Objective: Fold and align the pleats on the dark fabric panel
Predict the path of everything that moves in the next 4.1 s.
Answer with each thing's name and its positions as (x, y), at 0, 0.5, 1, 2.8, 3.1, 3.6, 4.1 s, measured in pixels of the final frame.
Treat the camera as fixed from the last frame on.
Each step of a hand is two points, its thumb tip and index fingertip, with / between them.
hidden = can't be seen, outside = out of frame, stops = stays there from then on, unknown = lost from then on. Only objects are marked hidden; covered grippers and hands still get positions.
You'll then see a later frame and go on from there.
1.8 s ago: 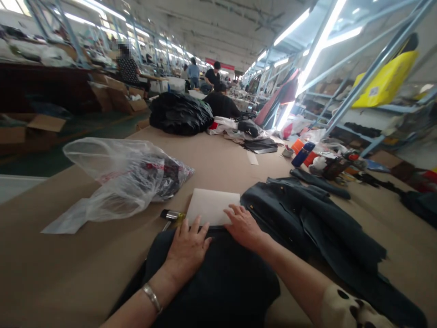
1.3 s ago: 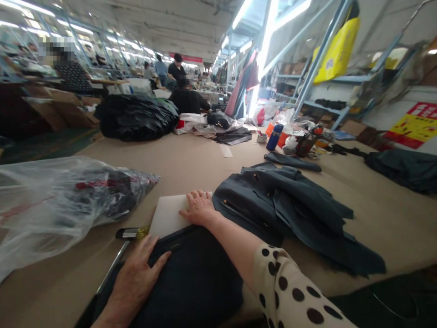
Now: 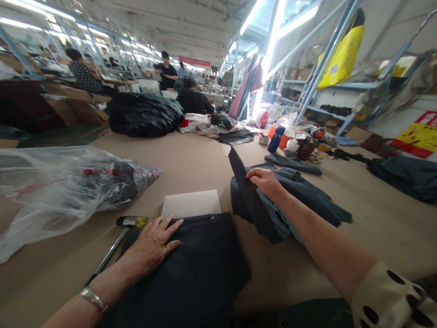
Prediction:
dark zippered fabric panel: (258, 200) (232, 220) (172, 298) (188, 248) stops
dark zippered fabric panel: hidden hidden (297, 212) (317, 207) (306, 212) (272, 224) (269, 235)
left hand: (176, 238)/(180, 222) (209, 215)/(210, 193) (167, 243)/(153, 251) (198, 231)/(200, 225) (229, 228)/(230, 222) (213, 236)/(213, 230) (208, 245)/(210, 236)
right hand: (251, 180)/(243, 179) (233, 184)/(234, 186) (215, 254)/(220, 254) (320, 176)/(313, 174) (324, 154)/(318, 152) (306, 202)/(307, 192) (251, 201)/(247, 202)

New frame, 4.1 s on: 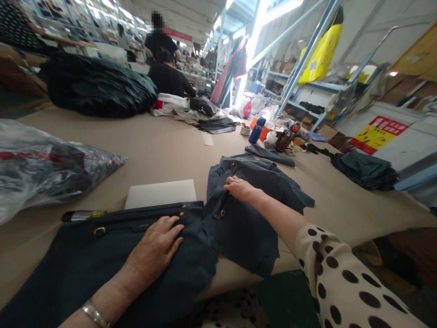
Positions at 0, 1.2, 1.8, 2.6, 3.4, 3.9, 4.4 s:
dark zippered fabric panel: (242, 223) (116, 317) (139, 288) (130, 291) stops
dark zippered fabric panel: hidden (247, 207) (247, 207) (249, 229) (250, 222) (219, 311) outside
left hand: (180, 238)/(183, 228) (116, 237)/(105, 247) (138, 228)/(145, 226) (149, 241)/(167, 232) (154, 243)/(168, 230) (194, 307)/(219, 265) unknown
right hand: (228, 191)/(224, 192) (186, 229)/(195, 236) (184, 218)/(191, 223) (226, 206)/(226, 207) (243, 196)/(243, 197) (260, 286)/(262, 296) (183, 235)/(193, 238)

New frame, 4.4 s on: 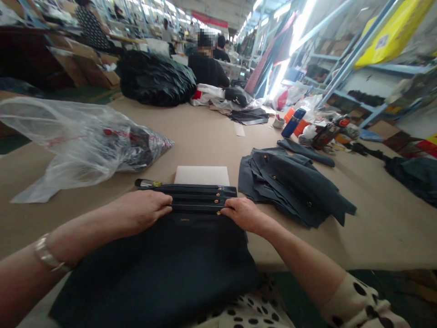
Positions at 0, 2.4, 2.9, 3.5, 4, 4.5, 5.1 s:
dark zippered fabric panel: (174, 264) (199, 200) (199, 200) hidden hidden hidden hidden
dark zippered fabric panel: (294, 187) (181, 270) (187, 248) (195, 241) (172, 243) stops
dark zippered fabric panel: hidden (293, 181) (293, 181) (293, 181) (294, 179) (292, 180) (260, 219)
right hand: (221, 211)/(228, 216) (223, 212)/(220, 208) (222, 198)/(227, 204) (222, 197)/(228, 201) (270, 176)/(273, 172) (287, 165)/(282, 162) (256, 177)/(249, 179)

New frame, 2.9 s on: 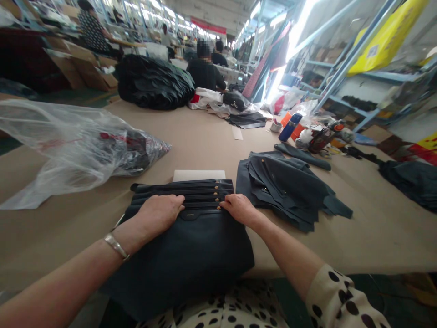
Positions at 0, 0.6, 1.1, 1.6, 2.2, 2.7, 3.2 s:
dark zippered fabric panel: (184, 255) (192, 248) (168, 250) stops
dark zippered fabric panel: (290, 185) (290, 185) (291, 183) (290, 184) (259, 224) (259, 227) (251, 186)
left hand: (182, 206)/(178, 209) (189, 214)/(199, 206) (189, 220)/(200, 212) (190, 220)/(200, 211) (217, 220)/(223, 215) (200, 232)/(205, 224) (201, 259)/(217, 242)
right hand: (220, 203)/(225, 208) (220, 202)/(226, 206) (268, 179)/(271, 176) (284, 169)/(280, 166) (254, 181)/(247, 183) (238, 192)/(236, 193) (290, 202)/(290, 208)

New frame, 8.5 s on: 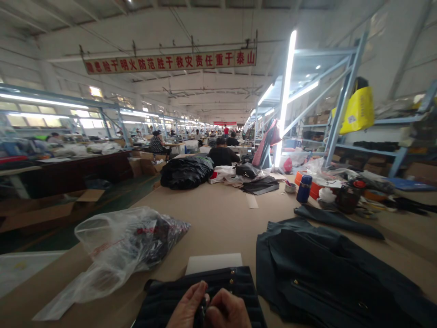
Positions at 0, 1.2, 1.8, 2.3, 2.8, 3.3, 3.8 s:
bunch of small dark zipper pulls: (201, 312) (214, 275) hidden hidden hidden (212, 283) (212, 281)
small dark zipper pull tab: (207, 302) (230, 261) (234, 268) (233, 270) (233, 269) hidden hidden
left hand: (204, 283)/(206, 290) (230, 263)/(226, 267) (230, 269)/(228, 272) (229, 270)/(226, 273) (223, 269)/(220, 271) (227, 263)/(222, 268) (230, 265)/(225, 269)
right hand: (205, 310)/(212, 319) (234, 269)/(228, 258) (240, 269)/(234, 269) (240, 271)/(234, 273) (239, 268)/(235, 269) (224, 268)/(224, 264) (230, 266)/(233, 261)

